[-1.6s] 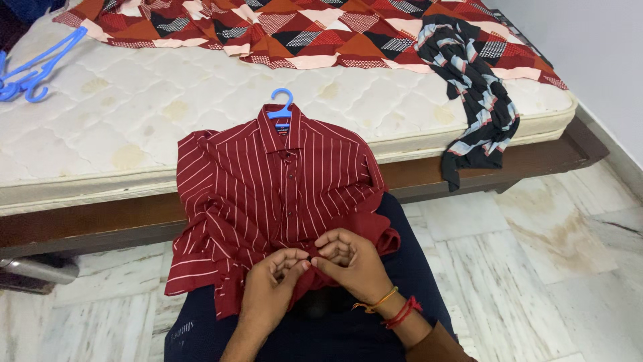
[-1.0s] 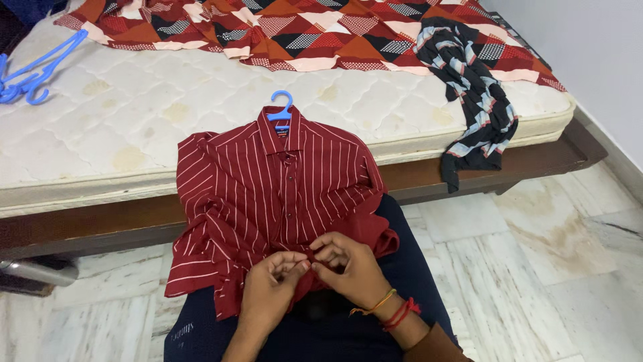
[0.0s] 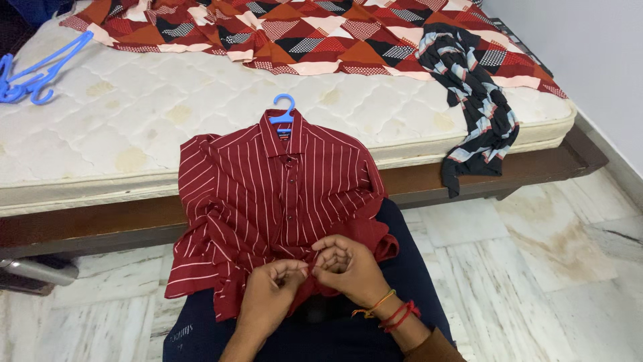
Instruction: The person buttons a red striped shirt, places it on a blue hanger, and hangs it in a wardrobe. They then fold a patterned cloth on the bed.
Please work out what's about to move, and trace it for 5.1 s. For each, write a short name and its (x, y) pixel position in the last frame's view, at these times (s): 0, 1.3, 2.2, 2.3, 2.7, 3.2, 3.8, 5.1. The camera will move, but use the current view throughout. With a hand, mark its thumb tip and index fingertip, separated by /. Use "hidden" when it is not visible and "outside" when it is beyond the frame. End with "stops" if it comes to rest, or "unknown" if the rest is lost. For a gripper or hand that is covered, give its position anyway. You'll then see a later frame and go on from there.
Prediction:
left hand: (303, 269)/(309, 266) (306, 269)/(311, 268) (290, 301)/(309, 259) (286, 303)/(308, 269) (283, 318)/(287, 301) (278, 290)/(272, 277) (310, 311)/(306, 294) (305, 296)/(306, 287)
right hand: (315, 273)/(313, 248) (325, 258)/(326, 253) (345, 276)/(341, 257) (349, 274)/(344, 252) (356, 270)/(356, 258) (343, 279)/(378, 288) (329, 315)/(330, 316) (318, 298)/(321, 291)

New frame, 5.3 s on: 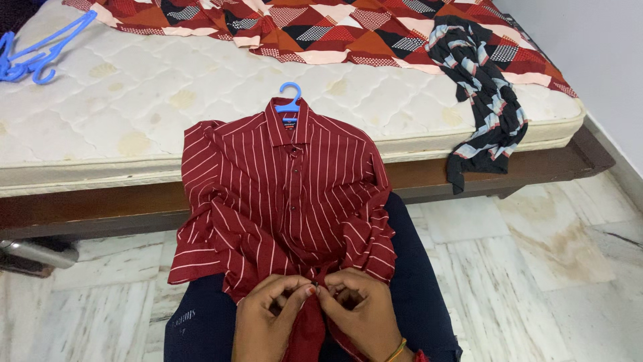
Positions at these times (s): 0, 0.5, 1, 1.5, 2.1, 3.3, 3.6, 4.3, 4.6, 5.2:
red striped shirt: (286, 206) (289, 206) (287, 207) (287, 206) (286, 204) (286, 196) (282, 187) (284, 187) (283, 188) (285, 193)
left hand: (309, 288)/(309, 280) (308, 285)/(306, 279) (313, 287)/(310, 284) (308, 288)/(305, 284) (310, 283)/(308, 278) (245, 158)/(228, 129) (232, 156)/(207, 134) (228, 158)/(203, 134) (240, 158)/(203, 135) (240, 157)/(212, 134)
right hand: (320, 293)/(322, 286) (327, 285)/(319, 279) (319, 289)/(318, 284) (316, 292)/(315, 288) (323, 278)/(317, 279) (338, 161)/(340, 131) (345, 153)/(353, 129) (342, 149)/(358, 128) (338, 148)/(358, 128) (337, 154)/(360, 131)

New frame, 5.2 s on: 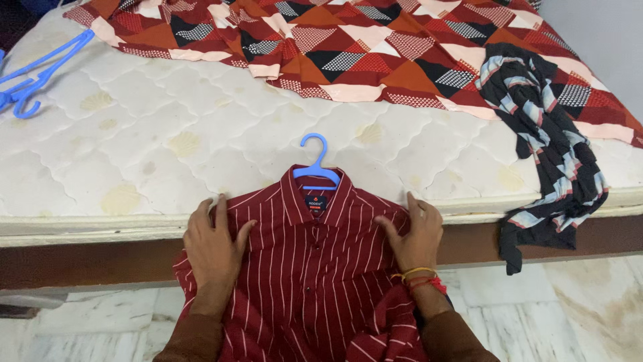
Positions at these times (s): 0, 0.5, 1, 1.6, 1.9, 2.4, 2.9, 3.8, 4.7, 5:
red striped shirt: (307, 276) (304, 273) (304, 272) (305, 271) (304, 272) (302, 275) (305, 283) (312, 290) (312, 294) (328, 287)
blue plastic hanger: (315, 169) (312, 167) (312, 168) (313, 166) (315, 169) (315, 173) (315, 176) (356, 146) (392, 126) (446, 138)
left hand: (255, 224)/(222, 196) (253, 223)/(224, 193) (253, 221)/(225, 193) (254, 219)/(225, 191) (252, 219)/(208, 193) (248, 223)/(199, 201) (221, 217)/(196, 211) (235, 190)/(206, 182) (245, 156)/(212, 147) (296, 144)/(262, 126)
right hand: (375, 222)/(407, 193) (380, 227)/(389, 196) (381, 226)/(390, 194) (377, 221)/(392, 189) (375, 229)/(389, 203) (366, 242)/(398, 228) (370, 243)/(404, 230) (421, 235)/(469, 229) (446, 247)/(495, 242) (467, 269)/(502, 261)

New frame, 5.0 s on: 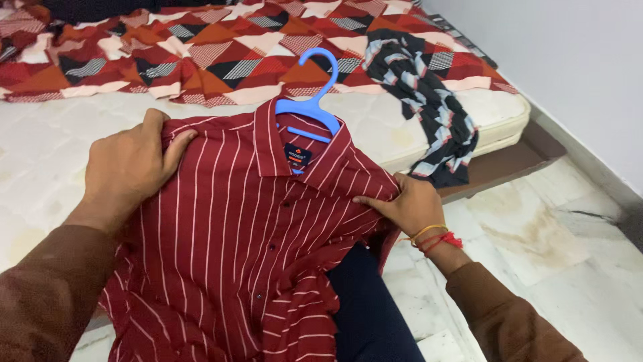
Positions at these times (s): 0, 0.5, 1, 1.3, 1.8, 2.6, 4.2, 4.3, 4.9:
red striped shirt: (251, 246) (276, 211) (312, 147) (335, 85) (353, 9) outside outside outside hidden
blue plastic hanger: (309, 106) (361, 78) outside outside outside outside hidden hidden hidden
left hand: (191, 136)/(158, 129) (232, 92)/(198, 76) outside outside outside outside unknown
right hand: (359, 202)/(387, 191) (394, 186)/(419, 182) (451, 135)/(489, 134) (497, 72)/(562, 90) outside outside outside outside unknown

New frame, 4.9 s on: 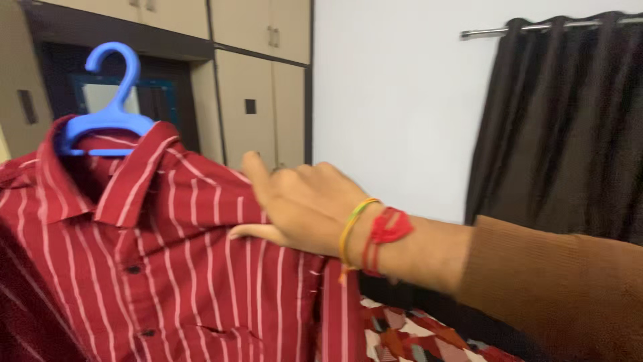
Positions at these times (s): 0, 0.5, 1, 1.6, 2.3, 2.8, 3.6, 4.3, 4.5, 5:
red striped shirt: (156, 261) (84, 277) (7, 269) (29, 242) (20, 237) (18, 220) (103, 172) (84, 138) (71, 126) (48, 88)
blue plastic hanger: (111, 116) (0, 128) outside outside outside outside (39, 25) (11, 20) (5, 8) outside
left hand: (40, 178)/(30, 183) outside outside outside outside outside outside outside outside outside
right hand: (235, 239)/(265, 173) (140, 231)/(166, 169) (41, 197)/(66, 168) (56, 183)/(100, 188) (24, 146)/(63, 154) (31, 121)/(69, 131) (93, 59)/(103, 52) (66, 21)/(82, 21) (61, 17)/(73, 14) outside

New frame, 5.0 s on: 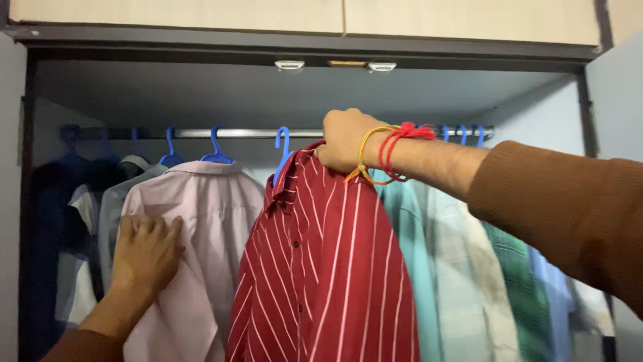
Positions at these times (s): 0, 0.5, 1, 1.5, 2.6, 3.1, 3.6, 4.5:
red striped shirt: (321, 266) (303, 242) (279, 241) (238, 249) (210, 257) (210, 254) (207, 268) (196, 305)
blue plastic hanger: (284, 156) (273, 138) (253, 135) (210, 137) (202, 141) (208, 143) (207, 150) (205, 157)
pale pink shirt: (191, 256) (179, 241) (168, 234) (136, 231) (144, 256) stops
plain maroon shirt: hidden hidden hidden hidden (288, 264) (306, 252) (311, 268) (327, 305)
left hand: (181, 247)/(177, 217) (174, 235)/(162, 227) (198, 227)/(179, 231) (171, 220)/(149, 223) (185, 163)/(184, 181) (188, 189)/(180, 207) (171, 186)/(160, 198) (141, 288)/(123, 293)
right hand: (323, 155)/(339, 151) (296, 134)/(311, 127) (278, 141)/(289, 136) (227, 153)/(233, 146) (254, 228)/(280, 208) (299, 211)/(309, 202) (303, 185)/(303, 164) (315, 231)/(309, 223)

